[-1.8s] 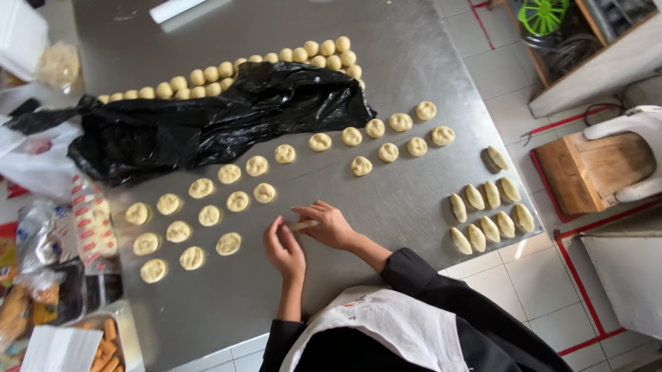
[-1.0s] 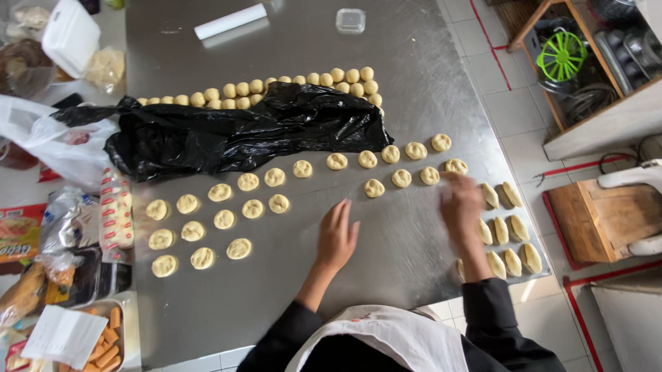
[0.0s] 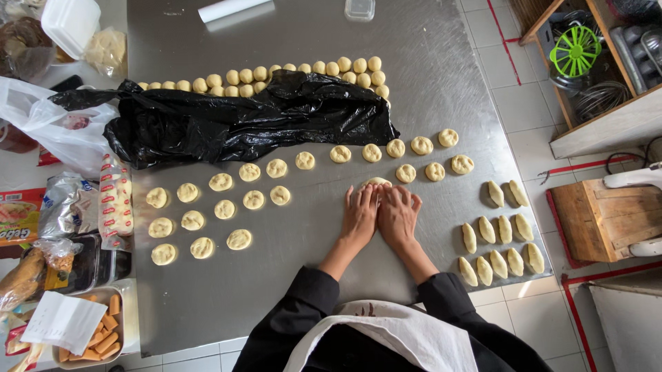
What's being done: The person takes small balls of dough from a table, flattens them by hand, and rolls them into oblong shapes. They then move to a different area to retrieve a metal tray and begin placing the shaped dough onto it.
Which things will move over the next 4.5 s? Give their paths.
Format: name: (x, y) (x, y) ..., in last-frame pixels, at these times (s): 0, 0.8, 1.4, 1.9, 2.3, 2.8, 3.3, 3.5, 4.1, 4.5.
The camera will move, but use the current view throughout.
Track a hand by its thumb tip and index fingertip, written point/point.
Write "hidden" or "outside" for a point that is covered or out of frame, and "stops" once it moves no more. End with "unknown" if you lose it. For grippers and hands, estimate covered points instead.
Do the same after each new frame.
piece of pale yellow dough: (378, 184) (374, 187) (378, 190) (372, 212) (398, 204) (481, 202) (487, 201) stops
left hand: (376, 206)/(375, 186) (373, 204)/(367, 185) (363, 204)/(359, 191) (349, 204)/(341, 190) (340, 205)/(333, 192) (362, 213)/(359, 199) (403, 174)/(403, 165) (403, 179)/(406, 166) (401, 190)/(401, 168) (400, 197)/(403, 178)
right hand: (382, 204)/(381, 187) (379, 207)/(378, 189) (380, 203)/(382, 180) (365, 228)/(368, 191) (396, 209)/(404, 191) (470, 197)/(470, 197) (420, 179)/(416, 167) (409, 183)/(409, 170) (406, 192)/(409, 174) (405, 200)/(407, 180)

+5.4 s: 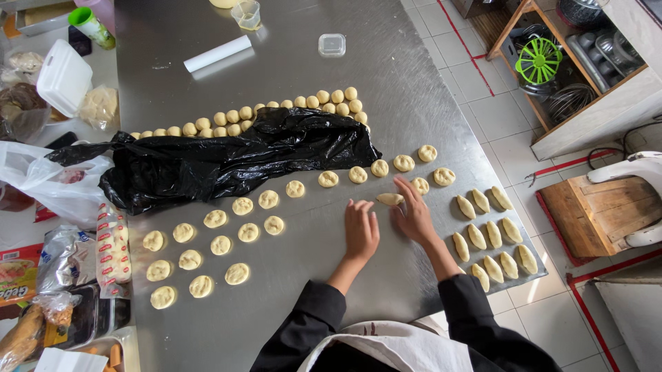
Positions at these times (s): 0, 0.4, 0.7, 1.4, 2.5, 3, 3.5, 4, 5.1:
piece of pale yellow dough: (390, 198) (383, 217) (389, 227) (446, 212) stops
piece of pale yellow dough: (420, 186) (420, 186) (420, 186) (420, 186) (402, 189) (412, 196) (414, 195) (414, 190) (407, 202)
left hand: (374, 214)/(373, 203) (361, 214)/(357, 203) (361, 214)/(358, 203) (392, 221)/(394, 203) (400, 197)/(402, 186) (405, 199)/(409, 184) (407, 203)/(409, 192) (408, 206)/(412, 192) (374, 192)/(375, 186)
right hand: (394, 208)/(394, 183) (379, 228)/(380, 198) (383, 232)/(387, 207) (421, 211)/(423, 200) (405, 207)/(406, 188) (409, 205)/(412, 186) (414, 211)/(417, 193) (412, 213)/(415, 194) (401, 205)/(417, 175)

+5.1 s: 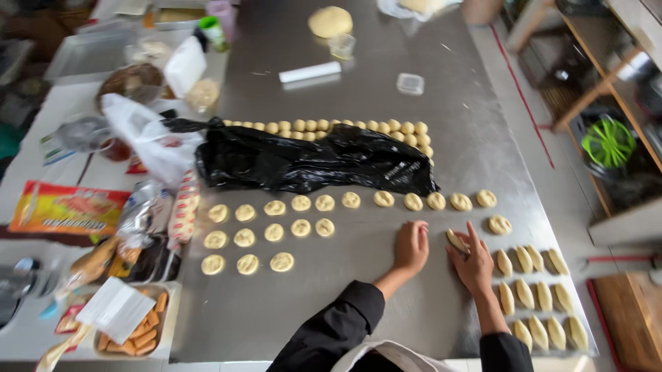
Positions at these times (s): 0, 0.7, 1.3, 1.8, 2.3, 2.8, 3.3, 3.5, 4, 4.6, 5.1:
piece of pale yellow dough: (456, 241) (445, 263) (490, 294) (486, 297) (482, 300) stops
piece of pale yellow dough: (500, 224) (500, 224) (500, 224) (489, 229) (418, 240) (386, 249) (387, 241) (389, 256) (392, 260) (394, 249) (396, 249)
left hand: (423, 230)/(424, 224) (437, 261)/(444, 250) (429, 254)/(429, 246) (424, 255)/(425, 251) (398, 253)/(395, 236) (393, 278)/(390, 251) (387, 245)/(388, 233) (390, 266)/(389, 250) (391, 267)/(387, 246) (390, 268)/(389, 250) (392, 271)/(393, 250)
right hand: (447, 248)/(467, 221) (439, 266)/(454, 241) (483, 299)/(491, 292) (489, 219)/(492, 210) (428, 232)/(426, 226) (399, 270)/(396, 251) (391, 245)/(391, 235) (394, 266)/(394, 251) (397, 267)/(397, 246) (396, 270)/(396, 253) (395, 276)/(395, 253)

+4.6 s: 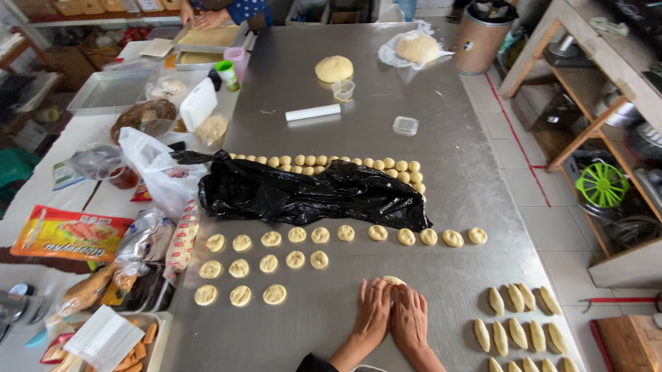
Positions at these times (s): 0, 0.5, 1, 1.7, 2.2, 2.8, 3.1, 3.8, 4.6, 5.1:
piece of pale yellow dough: (393, 281) (395, 282) (398, 292) (388, 302) (398, 302) (472, 284) (482, 301) stops
piece of pale yellow dough: (477, 236) (477, 236) (477, 236) (477, 236) (477, 236) (477, 236) (463, 239) (389, 270) (377, 272) (384, 271)
left hand: (390, 303)/(390, 284) (392, 305)/(393, 284) (395, 320)/(396, 295) (369, 309)/(364, 293) (364, 309)/(360, 295) (378, 286)/(376, 272) (378, 285)/(379, 272) (386, 295)/(382, 274) (373, 278)/(371, 267) (386, 288)/(386, 275)
right hand: (396, 305)/(396, 288) (396, 311)/(395, 287) (399, 326)/(399, 300) (387, 315)/(394, 281) (400, 313)/(406, 286) (470, 285)/(473, 269) (462, 228)/(463, 214) (410, 269)/(405, 257) (391, 284)/(389, 268) (393, 292)/(391, 277)

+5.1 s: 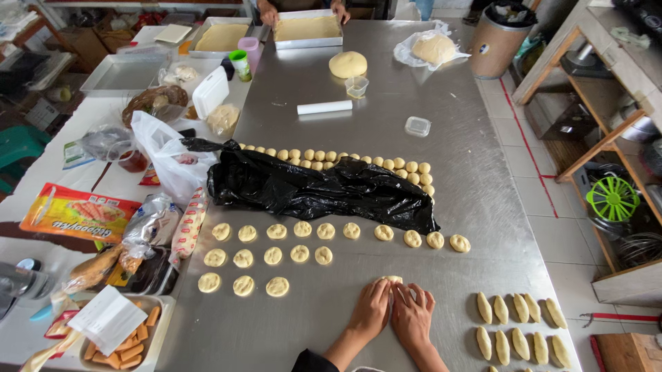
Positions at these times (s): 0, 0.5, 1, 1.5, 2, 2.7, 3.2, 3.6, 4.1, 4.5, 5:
piece of pale yellow dough: (391, 281) (397, 296) (403, 309) (403, 305) (403, 310) (387, 331) outside outside outside stops
left hand: (388, 295)/(389, 281) (390, 300)/(390, 284) (395, 325)/(395, 308) (392, 325)/(393, 303) (392, 331)/(393, 311) (361, 319)/(361, 306) (363, 316)/(361, 302) (361, 319)/(360, 304) (298, 297)/(288, 281) (329, 278)/(317, 254) (330, 285)/(320, 261)
right hand: (395, 299)/(394, 283) (398, 303)/(396, 285) (401, 327)/(400, 309) (396, 330)/(396, 307) (396, 336)/(396, 314) (376, 336)/(377, 303) outside/(489, 367) outside (328, 285)/(325, 262) (332, 276)/(323, 256) (335, 279)/(328, 262)

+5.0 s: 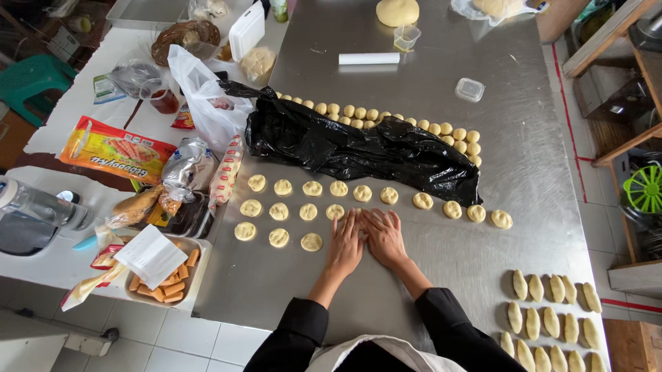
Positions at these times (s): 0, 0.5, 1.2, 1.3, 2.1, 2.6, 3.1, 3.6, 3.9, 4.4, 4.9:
piece of pale yellow dough: (361, 218) (356, 217) (354, 218) (355, 217) (358, 221) (354, 221) (353, 228) (349, 256) (469, 255) (511, 281) (511, 281)
left hand: (364, 238)/(356, 214) (357, 223)/(357, 211) (354, 229)/(353, 213) (355, 233)/(355, 218) (356, 243)/(356, 226) (354, 246)/(352, 224) (338, 241)/(338, 230) (321, 247)/(316, 234) (321, 248)/(315, 234) (320, 253)/(315, 238) (306, 257)/(298, 241)
right hand: (370, 233)/(364, 217) (361, 223)/(360, 213) (358, 230)/(358, 212) (359, 235)/(358, 217) (361, 245)/(359, 225) (358, 247)/(358, 226) (360, 238)/(365, 213) (345, 265)/(345, 234) (460, 264)/(482, 243) (449, 262)/(454, 249) (314, 251)/(308, 237)

